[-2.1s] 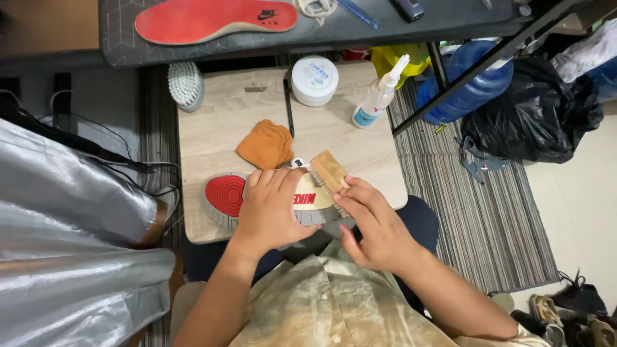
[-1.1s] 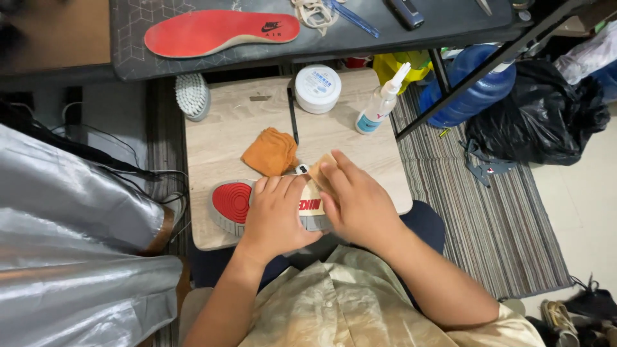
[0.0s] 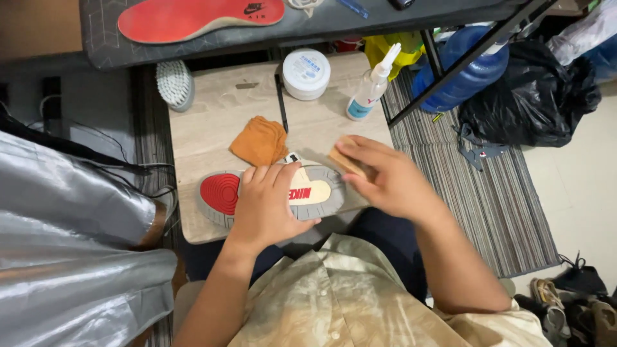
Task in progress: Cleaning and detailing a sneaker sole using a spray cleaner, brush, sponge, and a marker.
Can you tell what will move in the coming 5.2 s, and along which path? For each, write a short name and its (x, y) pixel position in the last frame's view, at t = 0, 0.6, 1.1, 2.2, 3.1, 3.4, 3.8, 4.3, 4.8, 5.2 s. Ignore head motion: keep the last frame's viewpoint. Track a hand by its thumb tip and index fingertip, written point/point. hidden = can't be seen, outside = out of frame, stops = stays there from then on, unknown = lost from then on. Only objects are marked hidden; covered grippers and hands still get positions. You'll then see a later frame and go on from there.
wooden block brush: (351, 163) (344, 159) (346, 158) (325, 169) (338, 181) (349, 180) (312, 150) (323, 140) (332, 169) (311, 164)
right hand: (341, 175)/(333, 146) (344, 180)/(331, 158) (345, 178)/(334, 154) (330, 192)/(315, 182) (342, 199)/(333, 191) (346, 203)/(336, 187) (312, 172)/(303, 159) (322, 163)/(315, 152) (336, 192)/(326, 183) (313, 182)/(302, 177)

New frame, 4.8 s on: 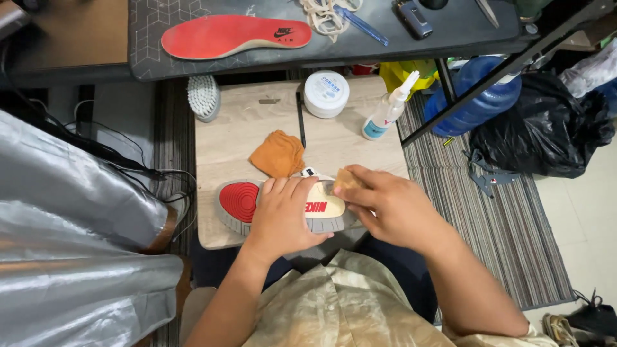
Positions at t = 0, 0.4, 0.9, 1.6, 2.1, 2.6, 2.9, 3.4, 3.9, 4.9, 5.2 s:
wooden block brush: (349, 185) (329, 179) (357, 191) (348, 189) (323, 166) (357, 198) (336, 167) (359, 196) (329, 165) (319, 170) (342, 196)
right hand: (351, 207)/(342, 199) (330, 196)/(320, 191) (360, 215)/(350, 206) (346, 214)/(336, 200) (321, 191)/(311, 173) (349, 221)/(342, 195) (331, 191)/(323, 167) (349, 218)/(342, 189) (325, 190)/(317, 167) (323, 195)/(310, 166) (339, 221)/(326, 189)

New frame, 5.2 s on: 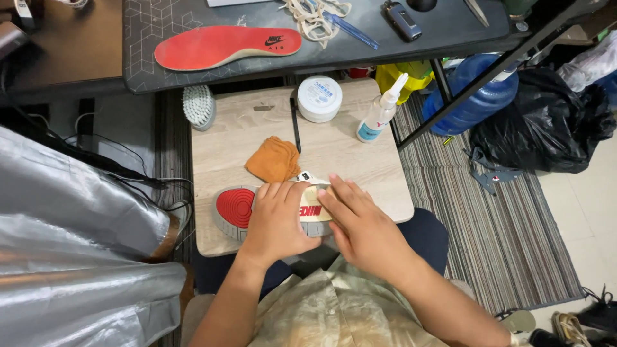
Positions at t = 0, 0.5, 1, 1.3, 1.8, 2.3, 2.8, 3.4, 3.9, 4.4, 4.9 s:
wooden block brush: (335, 200) (317, 175) (342, 203) (333, 182) (361, 207) (336, 186) (336, 189) (352, 207) (325, 183) (324, 178) (347, 204)
right hand: (333, 224)/(318, 194) (319, 198)/(307, 169) (340, 226)/(327, 197) (332, 197)/(321, 166) (361, 220)/(352, 190) (335, 202)/(325, 179) (337, 210)/(324, 185) (351, 229)/(339, 204) (328, 207)/(315, 181) (329, 197)/(317, 171) (348, 227)/(335, 202)

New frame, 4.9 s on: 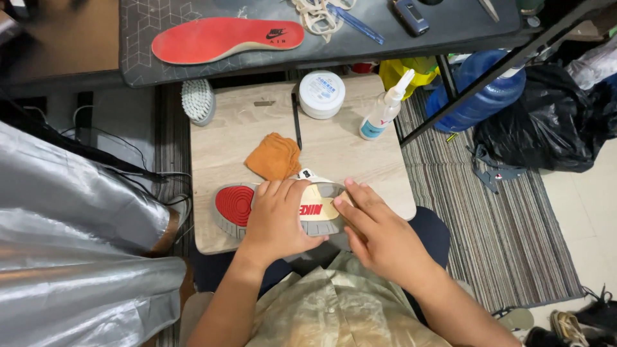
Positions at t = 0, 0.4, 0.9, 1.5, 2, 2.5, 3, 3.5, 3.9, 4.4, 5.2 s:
wooden block brush: (348, 204) (315, 169) (335, 191) (351, 211) (325, 177) (355, 217) (312, 172) (357, 208) (317, 172) (369, 212) (344, 203)
right hand: (349, 228)/(336, 202) (315, 189)/(304, 163) (333, 210)/(321, 186) (351, 233)/(338, 206) (325, 201)/(314, 173) (355, 239)/(344, 210) (319, 197)/(304, 171) (356, 229)/(342, 201) (322, 197)/(308, 169) (364, 228)/(352, 199) (343, 226)/(328, 203)

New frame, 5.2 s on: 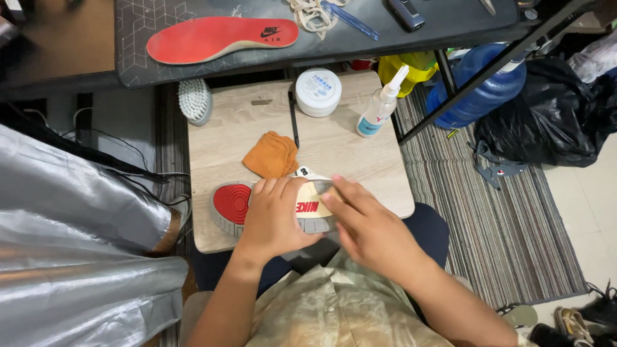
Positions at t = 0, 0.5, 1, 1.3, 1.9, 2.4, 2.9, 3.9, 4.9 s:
Nike sneaker with red and grey sole: (282, 206) (282, 207) (271, 215) (256, 223) (252, 227) (252, 227) (251, 224) (251, 219) (250, 219)
wooden block brush: (338, 200) (318, 171) (366, 172) (363, 162) (360, 166) stops
orange cloth: (271, 155) (271, 155) (271, 155) (271, 155) (264, 160) (274, 173) (274, 210) (291, 204) (320, 208)
left hand: (321, 230)/(304, 184) (320, 227)/(304, 183) (296, 241)/(293, 188) (282, 251)/(276, 195) (282, 257)/(273, 203) (282, 255)/(273, 201) (287, 250)/(273, 201) (279, 250)/(276, 193) (281, 250)/(276, 191)
right hand: (340, 224)/(325, 200) (320, 192)/(308, 165) (373, 161)/(365, 151) (375, 146)/(382, 136) (272, 180)/(257, 148) (276, 185)/(258, 166) (276, 231)/(271, 208) (289, 220)/(283, 203) (320, 219)/(314, 208)

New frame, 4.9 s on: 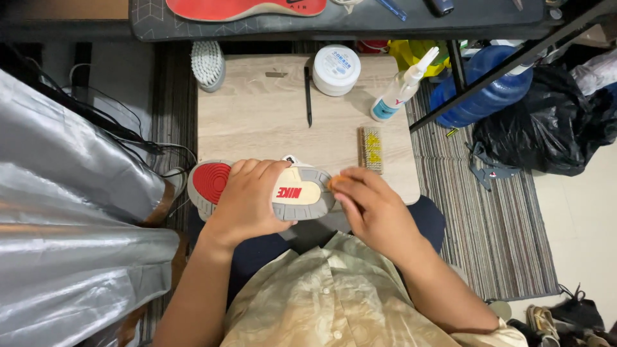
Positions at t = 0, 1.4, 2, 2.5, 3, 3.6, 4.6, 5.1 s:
orange cloth: (339, 183) (322, 137) (326, 141) (339, 143) stops
clear spray bottle with blue label: (398, 93) (398, 93) (398, 93) (398, 93) (402, 93) (414, 96) (369, 227) (364, 221)
left hand: (290, 225)/(290, 165) (291, 208)/(267, 155) (288, 211)/(269, 155) (286, 208)/(264, 158) (279, 217)/(255, 159) (274, 217)/(250, 157) (272, 213)/(274, 161) (268, 217)/(274, 162)
right hand: (336, 195)/(331, 185) (318, 148)/(319, 128) (323, 182)/(333, 136) (393, 135)/(430, 111) (390, 101)/(438, 78) (409, 94)/(449, 63) (352, 194)/(336, 180) (334, 183)/(319, 179)

